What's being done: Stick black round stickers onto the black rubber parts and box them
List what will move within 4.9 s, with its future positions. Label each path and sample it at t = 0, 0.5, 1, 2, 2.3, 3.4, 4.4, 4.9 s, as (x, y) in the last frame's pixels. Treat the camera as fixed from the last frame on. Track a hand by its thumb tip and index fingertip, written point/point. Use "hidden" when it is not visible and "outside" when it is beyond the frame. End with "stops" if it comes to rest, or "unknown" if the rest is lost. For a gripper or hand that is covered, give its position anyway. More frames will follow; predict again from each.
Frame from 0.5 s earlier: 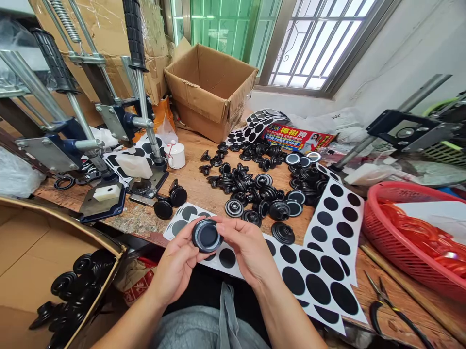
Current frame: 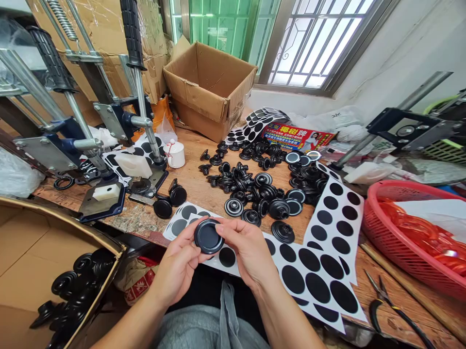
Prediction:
black round rubber part: (209, 237) (207, 236) (208, 236) (203, 233) (206, 236) (194, 182) stops
black round rubber part: (251, 217) (251, 217) (251, 217) (251, 217) (251, 217) (246, 211) (249, 241) (274, 249)
left hand: (204, 242)/(208, 218) (203, 242)/(205, 218) (205, 240)/(207, 218) (200, 237)/(202, 216) (203, 237)/(206, 218) (201, 178)/(200, 173) (260, 240)/(257, 235) (284, 248)/(277, 240)
right hand: (218, 225)/(219, 230) (216, 224)/(217, 229) (216, 223)/(218, 229) (221, 242)/(218, 220) (215, 239)/(214, 223) (238, 208)/(235, 202) (312, 279)/(301, 272) (302, 274)/(297, 273)

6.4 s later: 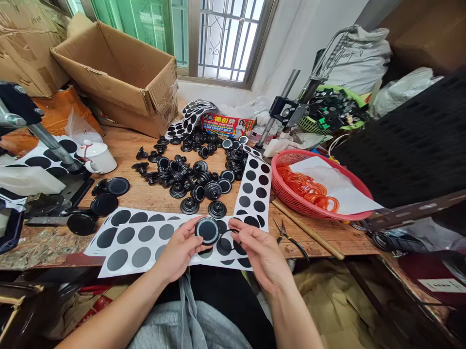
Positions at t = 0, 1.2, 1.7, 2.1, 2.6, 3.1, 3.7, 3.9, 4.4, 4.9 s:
black round rubber part: (207, 231) (199, 238) (198, 238) (197, 238) (194, 237) (191, 236) (185, 245) (179, 247) (131, 189) (123, 194)
black round rubber part: (189, 206) (189, 206) (189, 206) (189, 206) (189, 206) (189, 206) (189, 206) (189, 206) (194, 206) (181, 226)
black round sticker: (234, 228) (200, 238) (200, 238) (198, 238) (195, 238) (192, 236) (187, 247) (180, 249) hidden hidden
left hand: (207, 235)/(208, 216) (197, 246)/(203, 222) (197, 244)/(202, 222) (196, 242)/(202, 223) (194, 240)/(199, 222) (190, 238)/(196, 220) (184, 234)/(194, 225) (177, 236)/(190, 229) (131, 192)/(136, 186) (168, 222)/(174, 203)
right hand: (242, 232)/(242, 235) (211, 228)/(213, 235) (210, 227)/(212, 233) (208, 228)/(211, 233) (211, 228)/(207, 231) (212, 242)/(216, 216) (187, 228)/(200, 237) (175, 231)/(189, 235) (188, 209)/(187, 198) (182, 215)/(178, 218)

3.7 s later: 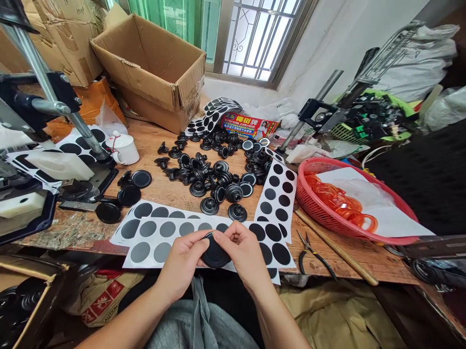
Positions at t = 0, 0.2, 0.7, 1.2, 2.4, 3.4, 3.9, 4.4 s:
black round rubber part: (215, 250) (206, 250) (153, 183) (147, 187) stops
black round rubber part: (209, 206) (209, 206) (207, 205) (198, 224) (243, 234) (233, 245) stops
black round sticker: hidden hidden hidden hidden (268, 257) (236, 246) stops
left hand: (212, 237)/(219, 228) (203, 238)/(214, 231) (153, 186)/(158, 180) (195, 223)/(198, 203) (251, 232)/(246, 225) (229, 258)/(236, 226) (230, 251)/(235, 225) (229, 249)/(234, 224)
right hand: (215, 232)/(227, 242) (201, 232)/(213, 238) (210, 210)/(209, 199) (209, 216)/(201, 218) (292, 254)/(288, 266) (248, 235)/(247, 242) (248, 235)/(246, 239) (247, 234)/(246, 238)

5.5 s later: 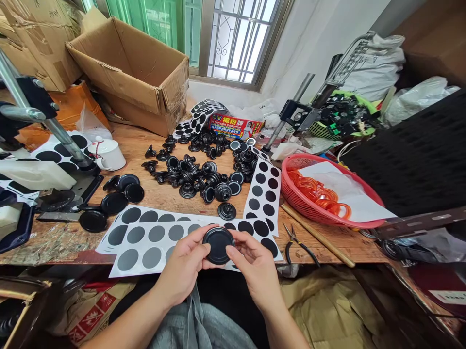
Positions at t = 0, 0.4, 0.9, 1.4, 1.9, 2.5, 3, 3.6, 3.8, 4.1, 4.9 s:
black round rubber part: (218, 245) (217, 252) (166, 205) (148, 192) stops
black round rubber part: (226, 210) (226, 210) (226, 210) (227, 209) (240, 232) (253, 227) (253, 226) (231, 243) (223, 244) stops
black round sticker: (218, 245) (216, 253) (165, 205) hidden hidden hidden hidden hidden hidden hidden hidden
black round sticker: hidden hidden hidden hidden (269, 247) (270, 248) (294, 261) (236, 243) (225, 245) stops
left hand: (214, 244)/(221, 226) (212, 241)/(221, 228) (164, 208)/(172, 195) (157, 196)/(157, 181) (250, 227)/(249, 225) (261, 222)/(258, 220) (260, 222)/(257, 221) (226, 253)/(234, 225) (217, 256)/(225, 226) (217, 255)/(224, 225) (220, 250)/(224, 227)
right hand: (227, 246)/(226, 232) (215, 233)/(227, 241) (203, 242)/(210, 223) (225, 207)/(227, 203) (264, 237)/(259, 236) (271, 237)/(272, 240) (282, 259)/(285, 261) (250, 234)/(247, 239) (238, 235)/(236, 242) stops

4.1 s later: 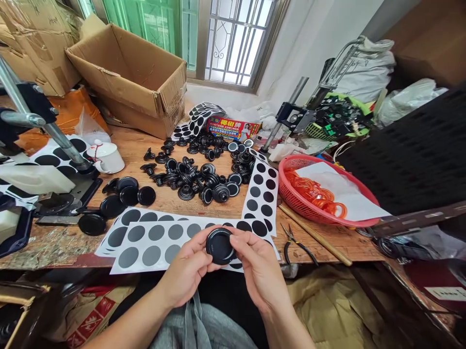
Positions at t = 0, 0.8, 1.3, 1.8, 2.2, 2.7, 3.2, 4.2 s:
black round rubber part: (221, 245) (220, 247) (219, 247) (217, 247) (217, 250) (215, 260) (162, 225) (71, 236)
black round sticker: (221, 245) (220, 247) (219, 247) (217, 247) (217, 250) (215, 261) (161, 225) hidden
bunch of black rubber parts: (114, 206) (114, 206) (114, 206) (114, 206) (114, 206) (114, 206) (114, 206) (115, 191)
left hand: (215, 256)/(222, 226) (218, 251)/(222, 227) (217, 249)/(221, 228) (214, 247)/(219, 227) (213, 243)/(221, 232) (214, 245)/(222, 236) (163, 223)/(168, 215) (80, 233)/(77, 226)
right hand: (234, 236)/(232, 243) (232, 237)/(234, 245) (229, 238)/(230, 244) (239, 251)/(232, 239) (228, 254)/(227, 237) (221, 241)/(228, 253) (186, 251)/(188, 236) (112, 189)/(121, 185)

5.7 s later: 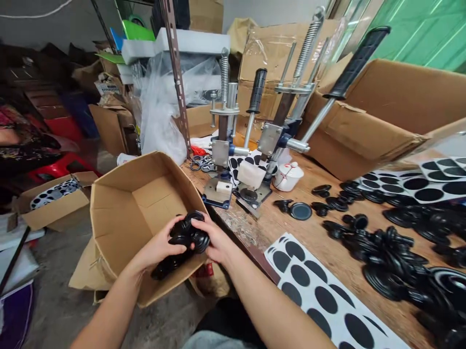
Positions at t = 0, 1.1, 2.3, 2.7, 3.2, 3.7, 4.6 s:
black round rubber part: hidden hidden hidden outside (400, 344) outside outside
white sheet of black round stickers: (342, 325) (342, 325) (342, 325) (342, 325) outside outside (378, 340)
left hand: (189, 246)/(189, 216) (317, 211)/(315, 203) (273, 266)/(270, 252) outside outside/(406, 333) outside/(448, 348) outside
right hand: (194, 220)/(195, 213) (307, 214)/(312, 203) (407, 315)/(404, 302) outside outside outside outside

